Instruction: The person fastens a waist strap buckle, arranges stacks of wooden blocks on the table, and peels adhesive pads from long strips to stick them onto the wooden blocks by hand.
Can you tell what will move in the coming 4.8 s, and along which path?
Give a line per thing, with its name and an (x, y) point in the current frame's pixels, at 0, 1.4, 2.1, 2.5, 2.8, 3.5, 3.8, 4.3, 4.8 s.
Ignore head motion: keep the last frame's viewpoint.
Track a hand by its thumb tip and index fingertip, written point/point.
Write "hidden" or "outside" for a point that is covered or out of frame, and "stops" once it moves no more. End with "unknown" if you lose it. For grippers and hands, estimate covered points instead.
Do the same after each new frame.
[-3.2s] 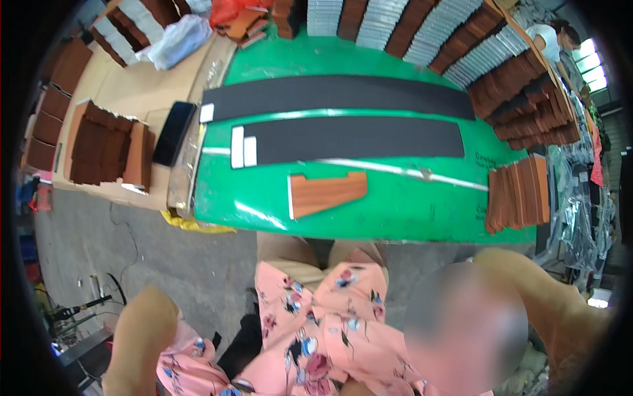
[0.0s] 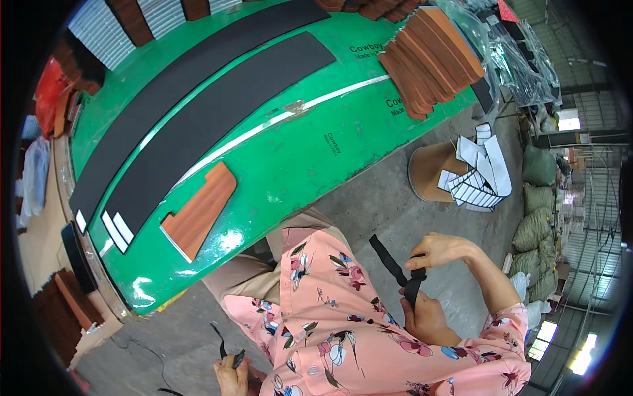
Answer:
left hand: (241, 361)/(241, 359) (291, 314)/(280, 305) (295, 307)/(290, 300) (293, 304)/(293, 300) (292, 302)/(292, 301) (286, 308)/(281, 299) (288, 313)/(279, 301) (292, 312)/(280, 298) (288, 307)/(273, 295)
right hand: (410, 269)/(418, 265) (301, 313)/(271, 283) (301, 318)/(269, 279) (298, 306)/(274, 280) (314, 307)/(309, 299) (320, 295)/(313, 287) (306, 301)/(301, 287) (307, 302)/(301, 290) (299, 301)/(291, 294)

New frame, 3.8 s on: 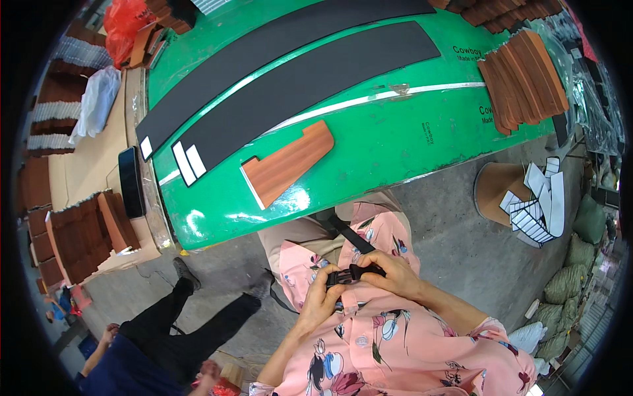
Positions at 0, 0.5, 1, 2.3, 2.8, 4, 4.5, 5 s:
left hand: (342, 285)/(337, 270) (345, 285)/(338, 268) (343, 279)/(332, 263) (314, 308)/(307, 296) (319, 294)/(316, 287) (296, 330)/(291, 327) (287, 330)/(282, 326) (292, 336)/(289, 337)
right hand: (364, 277)/(364, 263) (364, 279)/(362, 265) (358, 275)/(354, 266) (375, 264)/(370, 258) (381, 255)/(377, 253) (312, 329)/(305, 313) (306, 325)/(301, 311) (320, 321)/(314, 306)

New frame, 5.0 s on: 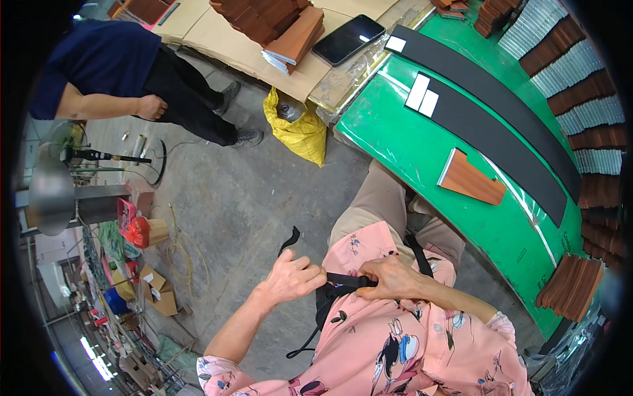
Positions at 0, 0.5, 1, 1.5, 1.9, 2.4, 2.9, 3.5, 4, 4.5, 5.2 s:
wooden block with metal end plate: (471, 180) (471, 180) (471, 180) (471, 180) (471, 180) (471, 180) (471, 180) (477, 205) (475, 203) (466, 205) (478, 205)
small black adhesive pad: hidden hidden hidden hidden hidden hidden hidden hidden hidden (400, 40) (445, 59)
left hand: (317, 280)/(317, 278) (342, 269)/(348, 257) (372, 272)/(378, 272) (390, 273)/(392, 267) (429, 281)/(421, 276) (410, 255)/(411, 252) (438, 181)/(440, 168) (446, 200)/(452, 180) (457, 208)/(462, 190) (454, 213)/(463, 197) (452, 207)/(462, 192)
right hand: (363, 293)/(365, 277) (424, 254)/(425, 237) (419, 299)/(417, 288) (429, 289)/(423, 281) (459, 277)/(453, 274) (427, 267)/(424, 254) (507, 210)/(508, 203) (499, 226)/(506, 216) (438, 79)/(434, 75) (404, 51)/(405, 49) (451, 50)/(446, 55)

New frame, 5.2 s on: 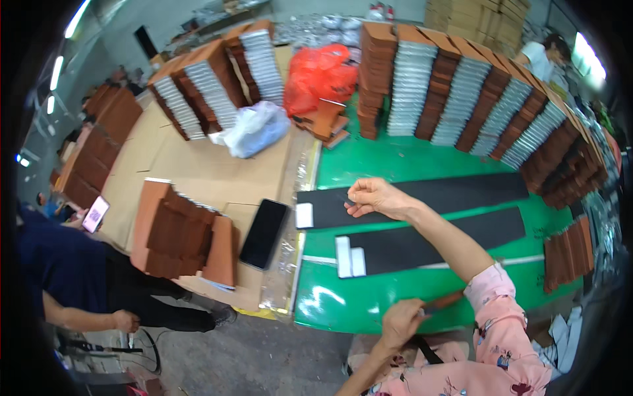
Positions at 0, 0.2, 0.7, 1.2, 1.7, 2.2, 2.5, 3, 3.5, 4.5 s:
wooden block with metal end plate: (441, 302) (435, 296) (440, 295) (427, 295) (427, 295) (427, 296) (425, 297) (426, 294) (425, 295) (587, 238)
small black adhesive pad: (350, 203) (438, 224) (471, 278) (457, 290) (455, 291) (454, 291) (453, 292) (449, 289) (444, 289) hidden
left hand: (422, 314)/(423, 301) (404, 309)/(410, 297) (437, 316)/(444, 303) (434, 304)/(443, 292) (435, 304)/(444, 293) (434, 305)/(444, 293) (434, 305)/(443, 294) (432, 304)/(439, 292) (429, 301)/(439, 292) (430, 325)/(442, 315)
right hand: (351, 192)/(349, 196) (440, 228)/(429, 226) (473, 282)/(465, 275) (462, 294)/(464, 284) (461, 295)/(462, 285) (460, 296)/(461, 286) (459, 296)/(460, 286) (470, 288)/(471, 273) (452, 296)/(454, 283) (594, 263)/(592, 259)

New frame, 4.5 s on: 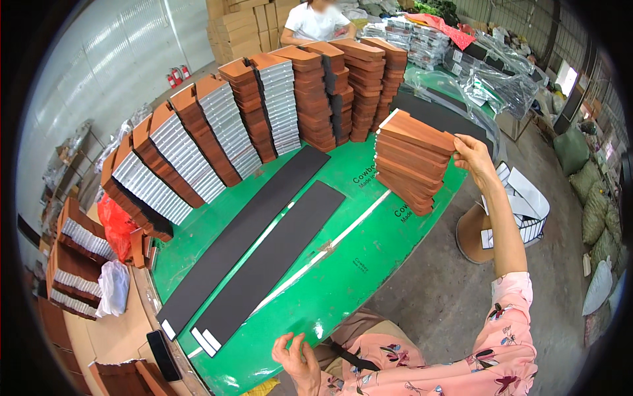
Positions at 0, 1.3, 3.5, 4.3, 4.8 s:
wooden block with metal end plate: (419, 132) (404, 152) hidden (400, 151) (402, 166)
stack of wooden blocks: (413, 165) (405, 164) (407, 180) (396, 179) (395, 175)
left hand: (306, 347)/(302, 337) (389, 181)/(388, 190) (405, 195)/(377, 196) (396, 197)/(383, 199) (387, 201)/(376, 208)
right hand: (455, 141)/(451, 138) (433, 181)/(418, 185) unknown

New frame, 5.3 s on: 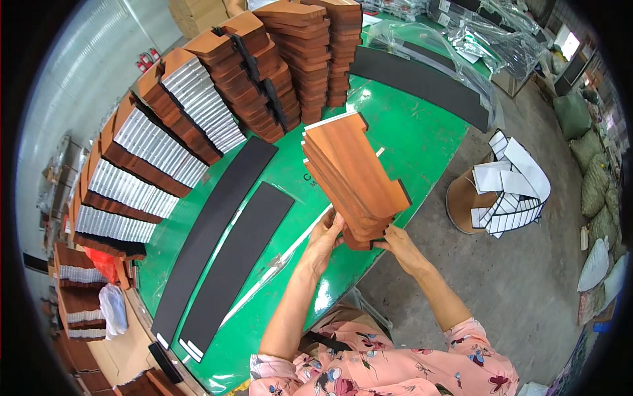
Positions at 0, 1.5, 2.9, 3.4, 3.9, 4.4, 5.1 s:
wooden block with metal end plate: (360, 163) (369, 211) (408, 144) (406, 150) (405, 151) (424, 133) (428, 163)
stack of wooden blocks: (354, 180) (360, 229) (364, 170) (362, 169) (363, 170) (371, 154) (374, 181)
left hand: (342, 211)/(341, 207) (349, 286)/(366, 281) (342, 207)/(315, 189) (325, 179)/(307, 170) (325, 174)/(320, 179) (333, 194)/(311, 167) (331, 216)/(312, 186)
right hand: (383, 228)/(371, 225) (370, 280)/(368, 234) (415, 168)/(410, 145) (412, 157)/(413, 146) (399, 151)/(401, 149) (410, 161)/(415, 140) (404, 190)/(408, 175)

